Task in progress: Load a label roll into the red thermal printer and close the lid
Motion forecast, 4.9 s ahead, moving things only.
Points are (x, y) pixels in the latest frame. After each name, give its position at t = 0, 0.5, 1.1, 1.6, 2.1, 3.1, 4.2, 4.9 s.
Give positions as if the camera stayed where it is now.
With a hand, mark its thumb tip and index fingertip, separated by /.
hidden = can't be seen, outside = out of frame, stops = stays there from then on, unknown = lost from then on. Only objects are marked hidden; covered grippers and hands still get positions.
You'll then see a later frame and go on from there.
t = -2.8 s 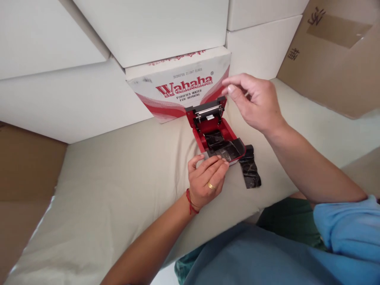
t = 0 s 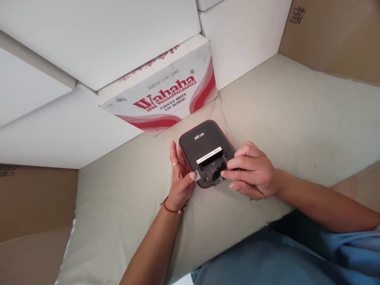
black label roll: (215, 169) (208, 156) (208, 158) (275, 153) stops
black label roll: (253, 187) (253, 187) (253, 187) (253, 187) (265, 166) (206, 161) (209, 158) (214, 172)
left hand: (198, 173)/(174, 141) (175, 158)/(175, 152) (189, 163)/(187, 164) (192, 167)/(188, 171) (191, 166)/(191, 168) (216, 188)/(227, 186) (192, 184)/(194, 164) (194, 174)/(186, 155)
right hand: (229, 189)/(223, 177) (209, 141)/(211, 149) (212, 150)/(207, 145) (266, 144)/(257, 141) (257, 156)/(248, 148) (195, 111)/(193, 115) (225, 154)/(215, 151) (230, 176)/(219, 173)

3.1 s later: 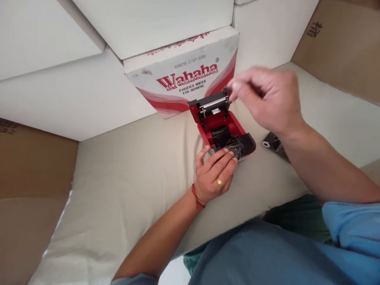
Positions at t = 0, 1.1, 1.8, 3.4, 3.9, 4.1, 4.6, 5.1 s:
black label roll: (274, 144) (274, 144) (274, 144) (274, 144) (274, 144) (274, 144) (280, 147) (267, 138)
black label roll: (224, 141) (226, 139) (232, 152) hidden hidden (271, 136) (266, 171) (266, 171)
left hand: (228, 169)/(242, 164) (209, 160)/(214, 141) (210, 153)/(205, 134) (109, 165)/(101, 165) (109, 168)/(102, 167) (110, 168)/(103, 167) (109, 169)/(104, 167) (114, 170)/(101, 172)
right hand: (229, 88)/(221, 95) (242, 137)/(232, 134) (247, 155)/(235, 154) unknown

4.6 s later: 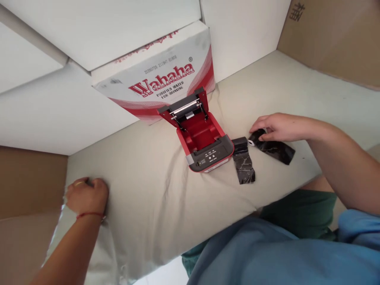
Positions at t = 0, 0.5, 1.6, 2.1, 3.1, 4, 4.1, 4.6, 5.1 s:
black label roll: (267, 144) (241, 140) (201, 144) (199, 142) (207, 149) (207, 151) (207, 151) (212, 154) (210, 156)
left hand: (98, 179)/(94, 177) (103, 180)/(89, 184) (96, 181)/(92, 176) (208, 176)/(215, 161) (205, 177)/(208, 161) (180, 162)/(191, 153) (180, 160)/(187, 151) (187, 158)/(175, 136) (189, 158)/(172, 137)
right hand: (257, 136)/(248, 134) (230, 128)/(233, 129) (220, 172)/(207, 161) (218, 173)/(207, 163) (223, 141)/(210, 126) (222, 146)/(211, 134) (222, 154)/(210, 142) (224, 167)/(218, 159) (221, 168)/(220, 161)

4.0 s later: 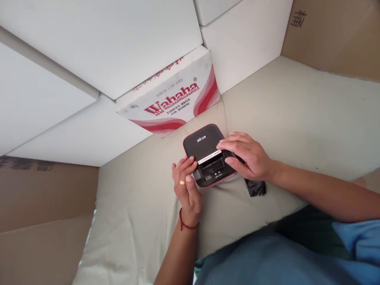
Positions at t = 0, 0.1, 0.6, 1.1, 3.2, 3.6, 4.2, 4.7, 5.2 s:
black label roll: (211, 165) (211, 165) (216, 169) (213, 171) (272, 193) stops
black label roll: (256, 188) (256, 188) (256, 188) hidden hidden (212, 154) (209, 158) (213, 168) (211, 158)
left hand: (188, 175)/(198, 165) (188, 173)/(194, 164) (194, 171)/(184, 149) (196, 171)/(180, 151) (186, 174)/(191, 162) (217, 203)/(206, 179) (224, 192)/(225, 178) (223, 194)/(226, 180) (184, 178)/(176, 162)
right hand: (226, 160)/(215, 149) (226, 168)/(214, 157) (227, 182)/(223, 173) (225, 183)/(224, 175) unknown

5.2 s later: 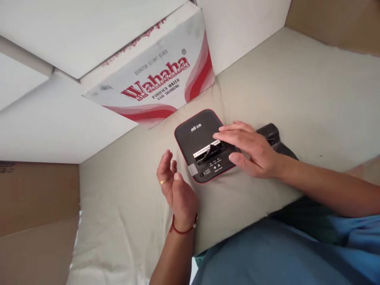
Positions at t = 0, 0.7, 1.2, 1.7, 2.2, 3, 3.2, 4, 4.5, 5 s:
black label roll: (274, 139) (274, 139) (274, 139) (274, 139) (274, 139) (241, 150) (209, 154) (204, 153) (209, 149) (218, 164)
black label roll: (210, 153) (213, 164) (204, 154) (233, 160) (255, 164) (261, 185) stops
left hand: (179, 175)/(168, 158) (190, 167)/(174, 142) (181, 166)/(182, 145) (195, 159)/(188, 158) (177, 160)/(191, 167) (179, 169)/(181, 166) (192, 199)/(183, 179) (222, 193)/(216, 182) (211, 182)/(216, 167) (213, 185)/(217, 174)
right hand: (228, 160)/(212, 146) (230, 180)/(224, 172) (214, 155)/(216, 162) unknown

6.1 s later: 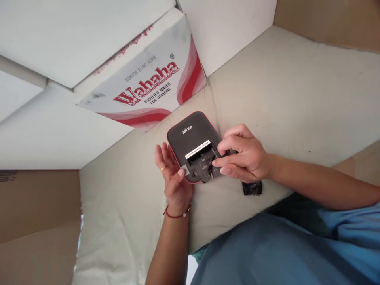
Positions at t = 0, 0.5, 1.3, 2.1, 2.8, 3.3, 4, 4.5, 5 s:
black label roll: (205, 165) (197, 153) hidden (255, 131) stops
black label roll: (252, 188) (252, 188) (252, 188) (252, 188) (239, 161) (196, 150) (192, 155) (202, 159) (198, 160)
left hand: (179, 168)/(159, 144) (183, 165)/(168, 141) (165, 157)/(175, 149) (188, 166)/(183, 171) (186, 164)/(185, 168) (204, 181)/(201, 169) (206, 182)/(212, 176) (205, 185)/(207, 178) (168, 161)/(164, 147)

